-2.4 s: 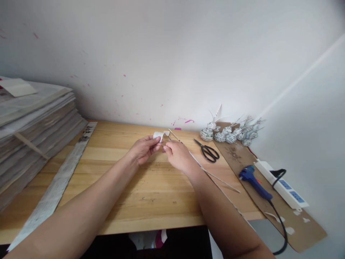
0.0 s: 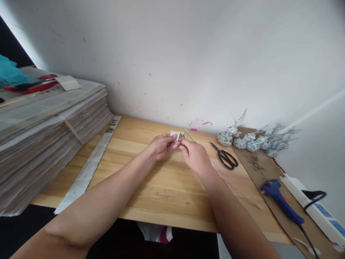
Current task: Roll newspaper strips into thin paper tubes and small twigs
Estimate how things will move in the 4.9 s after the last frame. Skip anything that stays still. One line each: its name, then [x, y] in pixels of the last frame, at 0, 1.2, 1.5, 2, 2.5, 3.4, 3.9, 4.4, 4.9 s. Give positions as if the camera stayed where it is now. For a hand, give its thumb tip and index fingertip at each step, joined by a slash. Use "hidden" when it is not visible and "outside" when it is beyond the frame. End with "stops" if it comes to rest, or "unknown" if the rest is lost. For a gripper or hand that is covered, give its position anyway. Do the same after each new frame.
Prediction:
right hand: [181, 146]/[178, 146] [181, 146]/[180, 154] [181, 145]/[182, 152] [183, 145]/[181, 148] [182, 146]/[181, 149] [180, 146]/[179, 148] [179, 147]/[180, 151] [181, 145]/[180, 147] [181, 146]/[180, 145]

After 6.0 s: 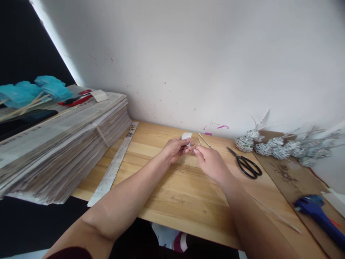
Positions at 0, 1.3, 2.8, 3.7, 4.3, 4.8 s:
newspaper strip rolled into a thin tube: [188, 141] [189, 141] [195, 144] [191, 140] [191, 145] [189, 149]
left hand: [190, 139]/[190, 140] [193, 140]/[191, 140] [195, 148]/[196, 146] [188, 150]/[191, 146] [189, 147]/[191, 146] [198, 147]/[196, 146]

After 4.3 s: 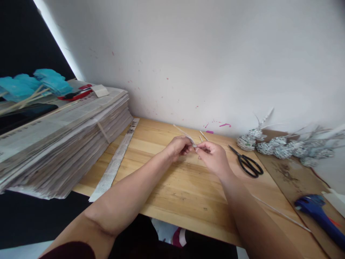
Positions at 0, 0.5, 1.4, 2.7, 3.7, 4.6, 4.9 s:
left hand: [191, 145]/[192, 144] [200, 145]/[198, 143] [194, 142]/[193, 141] [193, 139]/[193, 140] [192, 137]/[191, 138] [190, 135]/[189, 137] [189, 135]/[188, 137]

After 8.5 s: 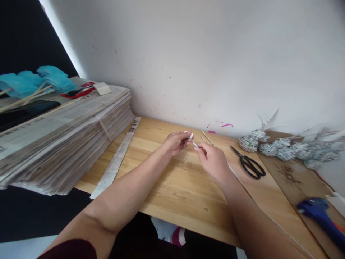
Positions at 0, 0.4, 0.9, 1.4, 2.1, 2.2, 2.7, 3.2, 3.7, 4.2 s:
newspaper strip rolled into a thin tube: [195, 145] [196, 145] [197, 143] [197, 143] [199, 147] [203, 156] [215, 207] [214, 208] stops
blue hot glue gun: [321, 216] [321, 216] [321, 216] [321, 216] [321, 216] [321, 216] [296, 200] [268, 181] [237, 161] [235, 160]
left hand: [190, 133]/[191, 135] [192, 133]/[192, 135] [192, 136]/[193, 134] [193, 137]/[194, 135] [185, 134]/[185, 132] [185, 134]/[185, 132] [198, 146]/[197, 140] [203, 149]/[202, 144] [207, 149]/[205, 144] [208, 150]/[205, 143]
right hand: [196, 148]/[196, 150] [199, 146]/[194, 154] [199, 147]/[198, 150] [200, 147]/[196, 151] [204, 152]/[205, 158] [209, 162]/[210, 171] unknown

